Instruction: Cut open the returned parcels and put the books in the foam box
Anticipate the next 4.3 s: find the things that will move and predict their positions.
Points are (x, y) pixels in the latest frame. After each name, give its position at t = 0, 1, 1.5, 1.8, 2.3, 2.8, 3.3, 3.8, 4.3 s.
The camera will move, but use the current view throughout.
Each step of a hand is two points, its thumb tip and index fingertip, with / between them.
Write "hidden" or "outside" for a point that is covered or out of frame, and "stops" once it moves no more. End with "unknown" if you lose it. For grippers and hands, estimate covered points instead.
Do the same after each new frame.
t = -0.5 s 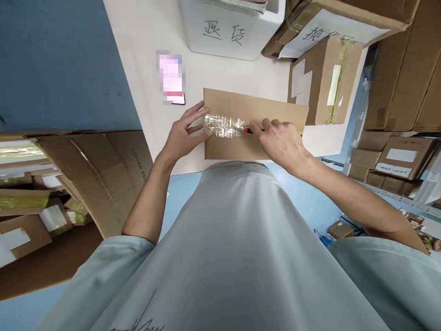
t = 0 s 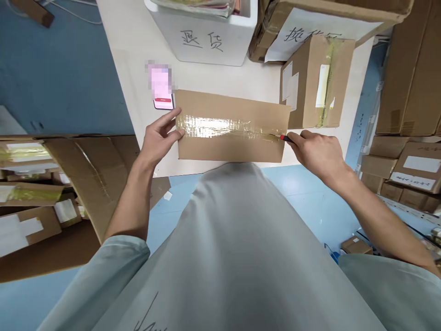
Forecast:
long taped cardboard box: (232, 127) (222, 131) (230, 129) (239, 131) (241, 132) (247, 131) (240, 135) (227, 136) (228, 133)
red and black utility knife: (289, 140) (212, 137) (207, 138) (232, 139) (307, 142) (302, 139) (306, 141) (283, 144) (285, 150)
left hand: (187, 131)/(182, 109) (190, 146)/(191, 120) (192, 146)/(192, 118) (196, 144)/(195, 119) (204, 138)/(189, 116) (226, 132)/(208, 115) (218, 133)/(197, 114) (178, 133)/(163, 112) (228, 160)/(220, 123)
right hand: (290, 145)/(288, 139) (218, 147)/(207, 130) (215, 148)/(205, 132) (243, 144)/(233, 136) (317, 150)/(305, 137) (317, 147)/(301, 134) (316, 146)/(304, 138) (277, 138)/(276, 145) (278, 141)/(279, 145)

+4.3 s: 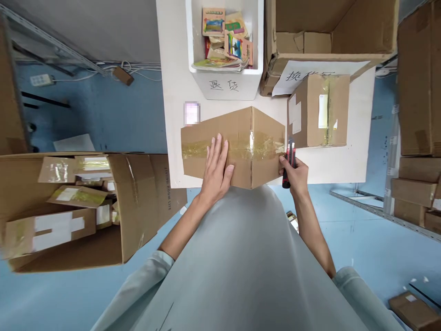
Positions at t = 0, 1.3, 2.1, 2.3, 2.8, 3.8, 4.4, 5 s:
long taped cardboard box: (236, 147) (244, 147) (245, 149) (252, 147) (263, 143) (258, 144) (256, 143) (262, 145)
red and black utility knife: (288, 164) (223, 168) (232, 196) (315, 157) (308, 161) (304, 144) (302, 152) (342, 126)
left hand: (233, 167)/(228, 138) (223, 136)/(224, 125) (218, 133)/(219, 125) (220, 132)/(218, 120) (234, 115)/(225, 103) (294, 149)/(298, 141) stops
right hand: (281, 155)/(284, 160) (220, 176)/(229, 155) (228, 203)/(235, 177) (306, 163)/(312, 157) (308, 159)/(299, 164) (305, 149)/(294, 148) (301, 161)/(294, 165) (338, 133)/(341, 127)

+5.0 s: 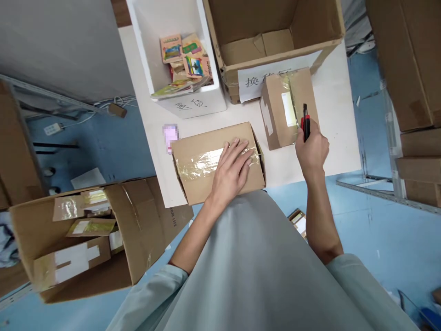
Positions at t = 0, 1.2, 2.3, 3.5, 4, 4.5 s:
long taped cardboard box: (216, 163) (214, 165) (193, 173) (230, 160) stops
left hand: (249, 162)/(256, 151) (177, 183)/(180, 164) (132, 184)/(137, 177) unknown
right hand: (302, 132)/(307, 124) (250, 157)/(258, 138) unknown

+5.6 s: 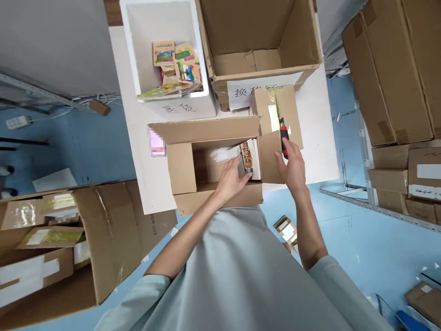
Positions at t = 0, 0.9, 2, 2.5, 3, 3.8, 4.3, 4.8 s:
long taped cardboard box: (217, 165) (217, 169) (217, 175) stops
white illustrated book: (248, 158) (237, 160) (209, 170) (172, 173) (160, 165) (188, 174) (198, 152) (236, 144)
left hand: (247, 173)/(242, 156) (231, 171)/(239, 160) (184, 225)/(197, 217) (104, 194)/(120, 178) (120, 208)/(146, 177) (117, 208)/(154, 181) (203, 185)/(203, 160) (183, 167)/(186, 144)
right hand: (276, 152)/(280, 136) (279, 155)/(273, 143) (236, 175)/(233, 159) (178, 220)/(203, 172) (164, 197)/(196, 169) (195, 195)/(207, 171) (192, 185)/(213, 142) (267, 154)/(266, 132)

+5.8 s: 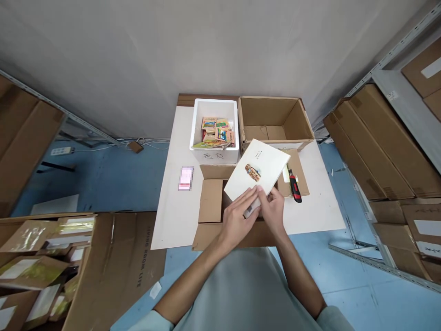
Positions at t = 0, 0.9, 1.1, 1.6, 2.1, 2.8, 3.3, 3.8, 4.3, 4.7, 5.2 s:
white illustrated book: (256, 175) (251, 199) (253, 197) (245, 187) (250, 176) (245, 193) (263, 175) (231, 195) (220, 164) (219, 136) (214, 131)
left hand: (259, 204)/(259, 189) (224, 185)/(226, 186) (223, 184)/(226, 184) (223, 180)/(222, 179) (226, 178)/(221, 183) (222, 185)/(222, 180) (255, 209)/(255, 189) (207, 195)/(212, 197) (194, 158)/(198, 162) (194, 141)/(194, 136) (203, 151)/(205, 142)
right hand: (256, 187)/(254, 182) (264, 193)/(264, 187) (265, 191)/(264, 182) (271, 182)/(267, 172) (271, 183)/(273, 192) (269, 189)/(266, 186) (254, 196)/(256, 184) (247, 185)/(243, 181) (226, 157)/(227, 159) (228, 138)/(231, 137) (220, 143)/(225, 145)

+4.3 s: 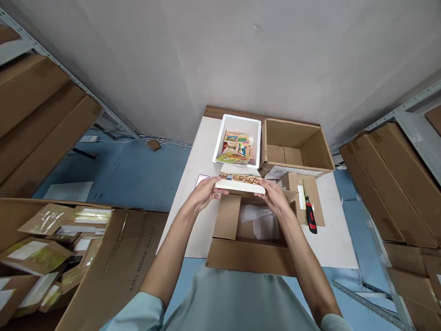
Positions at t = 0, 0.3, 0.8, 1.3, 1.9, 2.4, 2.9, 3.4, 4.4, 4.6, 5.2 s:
long taped cardboard box: (253, 228) (253, 228) (253, 228) (253, 228) (253, 228) (254, 226) (242, 243) outside outside outside hidden
white illustrated book: (240, 180) (244, 153) (237, 146) stops
green picture book: (233, 158) (235, 160) (237, 161) (235, 157) (241, 143) stops
left hand: (225, 175)/(226, 178) (227, 158)/(224, 153) (228, 166)/(230, 157) (226, 162)/(235, 162) (216, 187)/(217, 183) (216, 219)/(215, 213) (201, 236)/(205, 231) outside/(316, 329) outside (308, 300)/(300, 289) (284, 226)/(282, 223)
right hand: (256, 179)/(254, 180) (260, 161)/(258, 158) (244, 161)/(248, 162) unknown

